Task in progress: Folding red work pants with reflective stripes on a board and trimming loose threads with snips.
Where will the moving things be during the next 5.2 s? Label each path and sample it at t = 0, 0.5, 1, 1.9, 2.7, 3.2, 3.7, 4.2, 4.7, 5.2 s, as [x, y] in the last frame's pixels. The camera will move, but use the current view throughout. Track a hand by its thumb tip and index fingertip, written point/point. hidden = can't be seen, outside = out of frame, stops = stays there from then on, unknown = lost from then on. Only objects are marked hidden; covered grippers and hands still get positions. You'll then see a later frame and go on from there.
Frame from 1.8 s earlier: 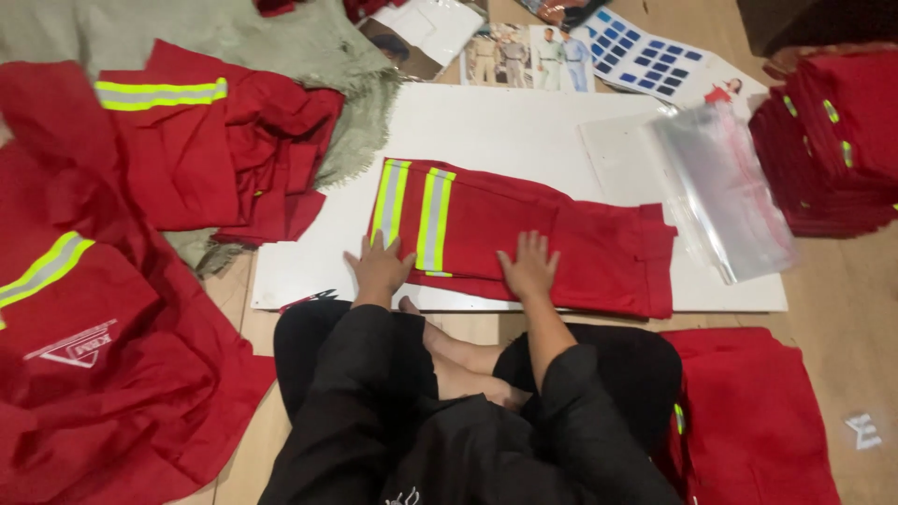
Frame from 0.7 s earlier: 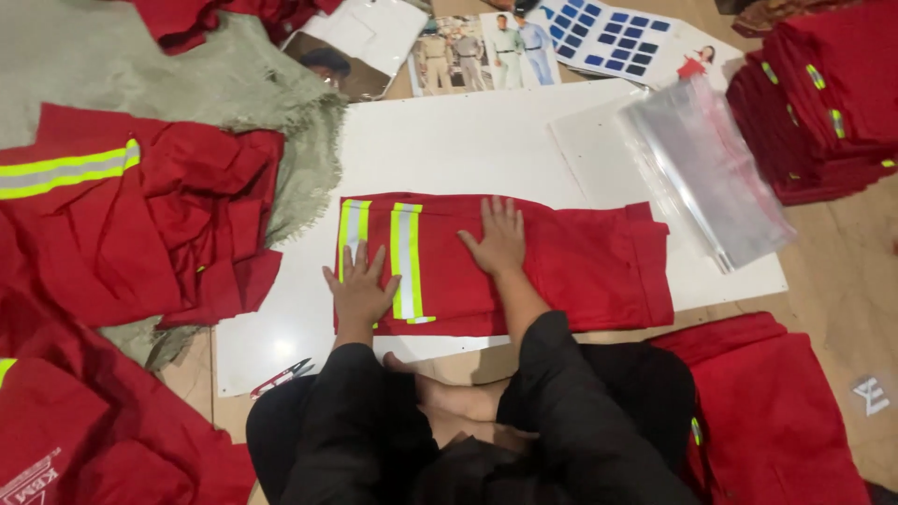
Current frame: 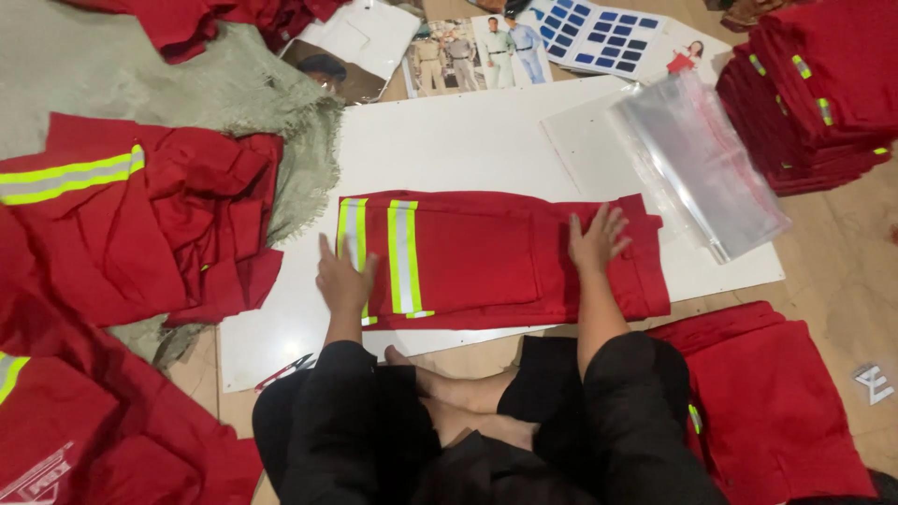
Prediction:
red work pants with reflective stripes: [502, 261] [508, 262] [498, 255] [524, 230] [456, 240] [451, 228] [444, 224] [451, 229] [566, 133] [464, 251]
left hand: [373, 259]/[346, 240] [354, 283]/[352, 243] [380, 249]/[370, 197] [421, 240]/[400, 229] [414, 292]/[405, 273] [402, 264]/[391, 260] [380, 262]/[375, 272] [379, 261]/[365, 270] [378, 265]/[371, 269] [376, 268]/[377, 280]
right hand: [568, 213]/[598, 200] [454, 184]/[452, 170] [421, 332]/[446, 282] [468, 275]/[463, 288] [486, 276]/[489, 264] [502, 231]/[506, 228] [492, 230]/[503, 227] [500, 228]/[508, 222] [558, 180]/[559, 173] [477, 327]/[467, 299]

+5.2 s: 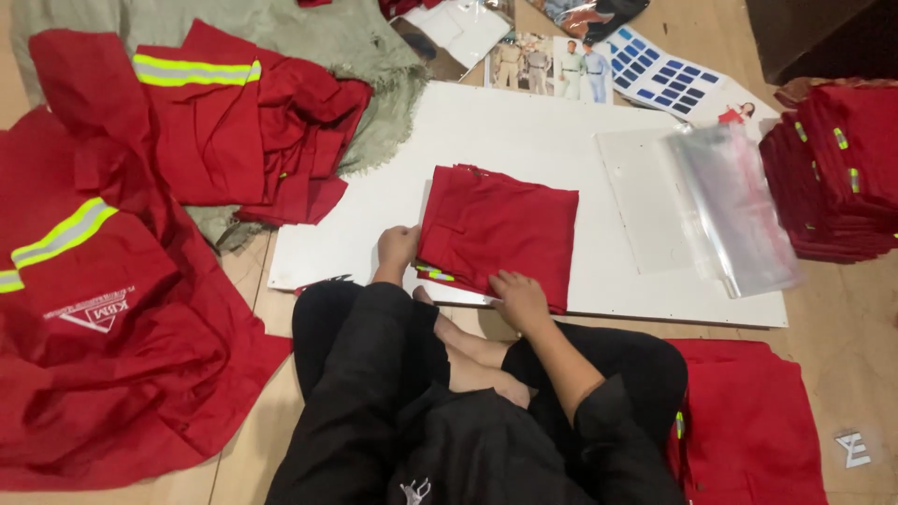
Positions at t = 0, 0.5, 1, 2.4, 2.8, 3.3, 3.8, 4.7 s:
left hand: [419, 226]/[415, 239] [430, 245]/[419, 245] [439, 256]/[424, 236] [429, 185]/[426, 176] [470, 175]/[457, 192] [481, 222]/[474, 221] [470, 211]/[466, 205] [462, 182]/[462, 178]
right hand: [496, 303]/[493, 276] [539, 304]/[534, 268] [561, 298]/[555, 289] [526, 214]/[555, 198] [529, 216]/[558, 199] [529, 214]/[557, 198] [485, 200]/[489, 198] [531, 215]/[557, 196]

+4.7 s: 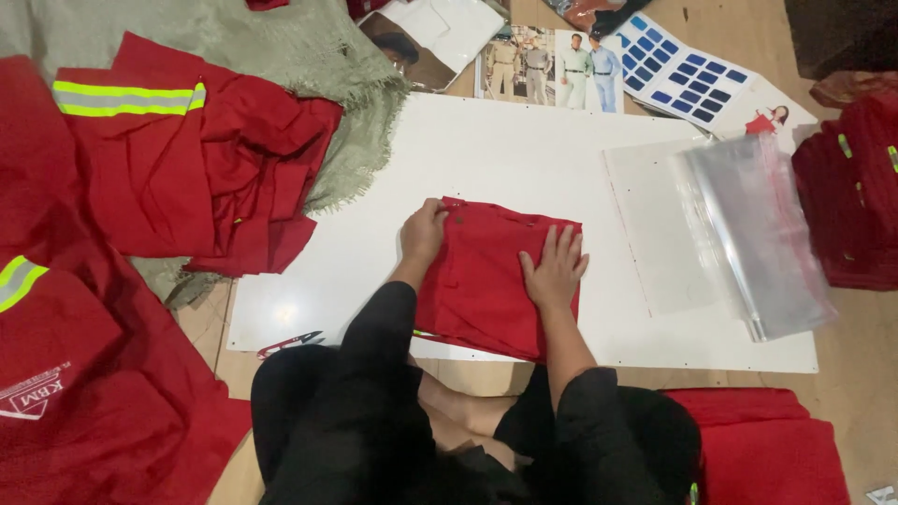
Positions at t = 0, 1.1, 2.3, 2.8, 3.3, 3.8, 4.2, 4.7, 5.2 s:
red work pants with reflective stripes: [497, 279] [492, 277] [484, 269] [491, 269] [493, 277] [493, 267] [492, 270] [488, 262] [491, 271]
left hand: [447, 214]/[447, 209] [479, 279]/[467, 229] [403, 224]/[399, 211] [420, 270]/[413, 259] [418, 272]/[405, 268] [428, 262]/[409, 266] [422, 265]/[405, 271] [418, 265]/[400, 269] [473, 283]/[466, 229]
right hand: [524, 250]/[553, 227] [512, 248]/[532, 217] [519, 353]/[511, 300] [545, 344]/[531, 318] [552, 351]/[554, 330] [557, 282]/[564, 291] [556, 297]/[563, 301] [548, 306]/[560, 306] [493, 321]/[496, 287]

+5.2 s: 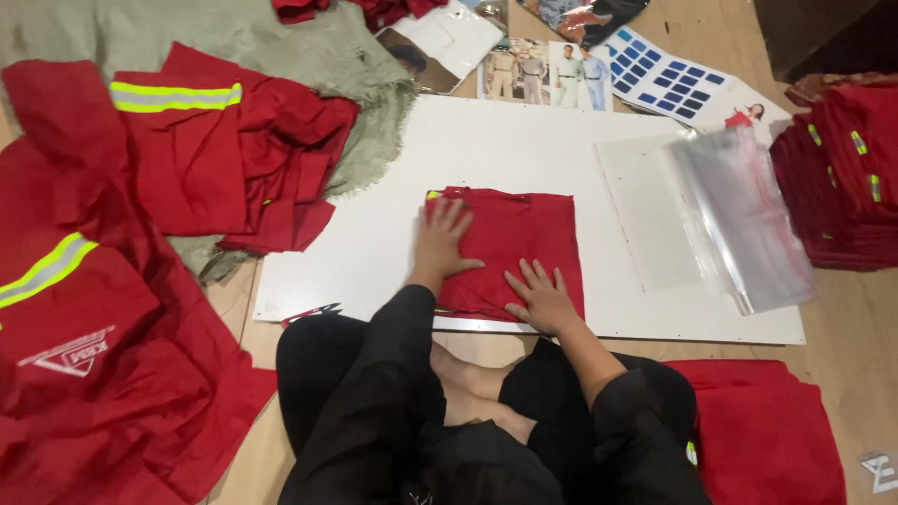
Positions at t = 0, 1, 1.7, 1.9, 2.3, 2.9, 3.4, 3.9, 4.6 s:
red work pants with reflective stripes: [502, 257] [510, 256] [510, 256] [510, 256] [515, 264] [617, 285] [790, 489] [797, 496] [767, 469]
left hand: [486, 267]/[478, 218] [481, 266]/[463, 219] [463, 305]/[448, 237] [451, 286]/[414, 243] [449, 262]/[432, 263] [549, 277]/[547, 251] [732, 399]/[739, 372] [743, 405]/[763, 376] [676, 470]/[712, 477]
right hand: [506, 304]/[508, 273] [519, 236]/[548, 207] [584, 340]/[590, 287] [603, 308]/[611, 286] [573, 297]/[586, 293] [661, 348]/[677, 331] outside outside [754, 389]/[787, 381]

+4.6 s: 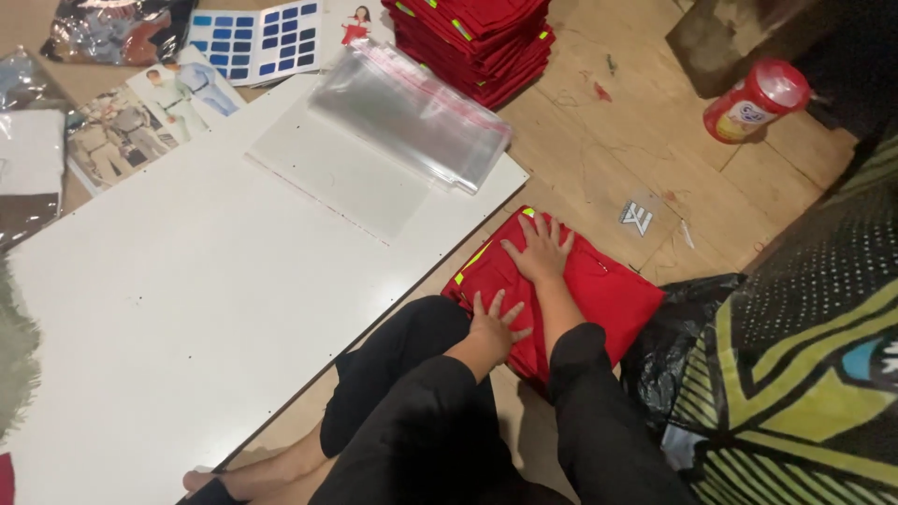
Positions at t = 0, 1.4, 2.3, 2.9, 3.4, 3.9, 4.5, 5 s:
left hand: [501, 350]/[527, 329] [501, 348]/[502, 319] [283, 429]/[258, 390] [118, 445]/[90, 439] outside outside outside outside
right hand: [504, 243]/[520, 217] [495, 399]/[495, 369] outside/[190, 475] [251, 458]/[234, 427] [216, 449]/[218, 421] [221, 453]/[224, 427] [216, 453]/[228, 427] [215, 438]/[221, 425]

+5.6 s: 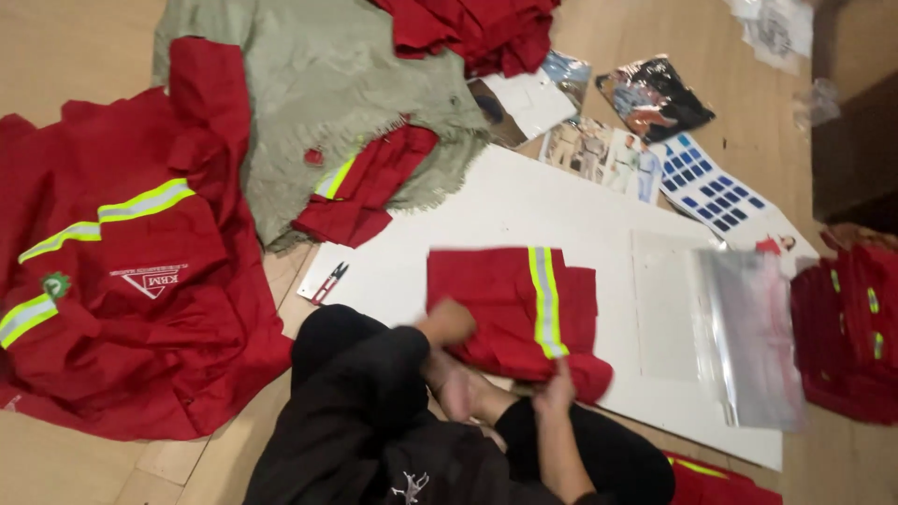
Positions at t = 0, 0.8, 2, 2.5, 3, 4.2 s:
red work pants with reflective stripes: [516, 316] [488, 300] [570, 301] [586, 317] [585, 309] [573, 318]
red and black thread snips: [330, 283] [330, 283] [330, 283] [330, 283] [330, 283] [513, 329]
left hand: [462, 328]/[459, 330] [484, 291]/[487, 286] [373, 258]/[368, 250] [466, 279]/[444, 251] [488, 306]/[498, 286] [511, 324]/[505, 299]
right hand: [559, 353]/[550, 348] [532, 350]/[567, 340] [698, 370]/[703, 357] [611, 375]/[632, 358] [597, 374]/[611, 357] [498, 344]/[517, 320]

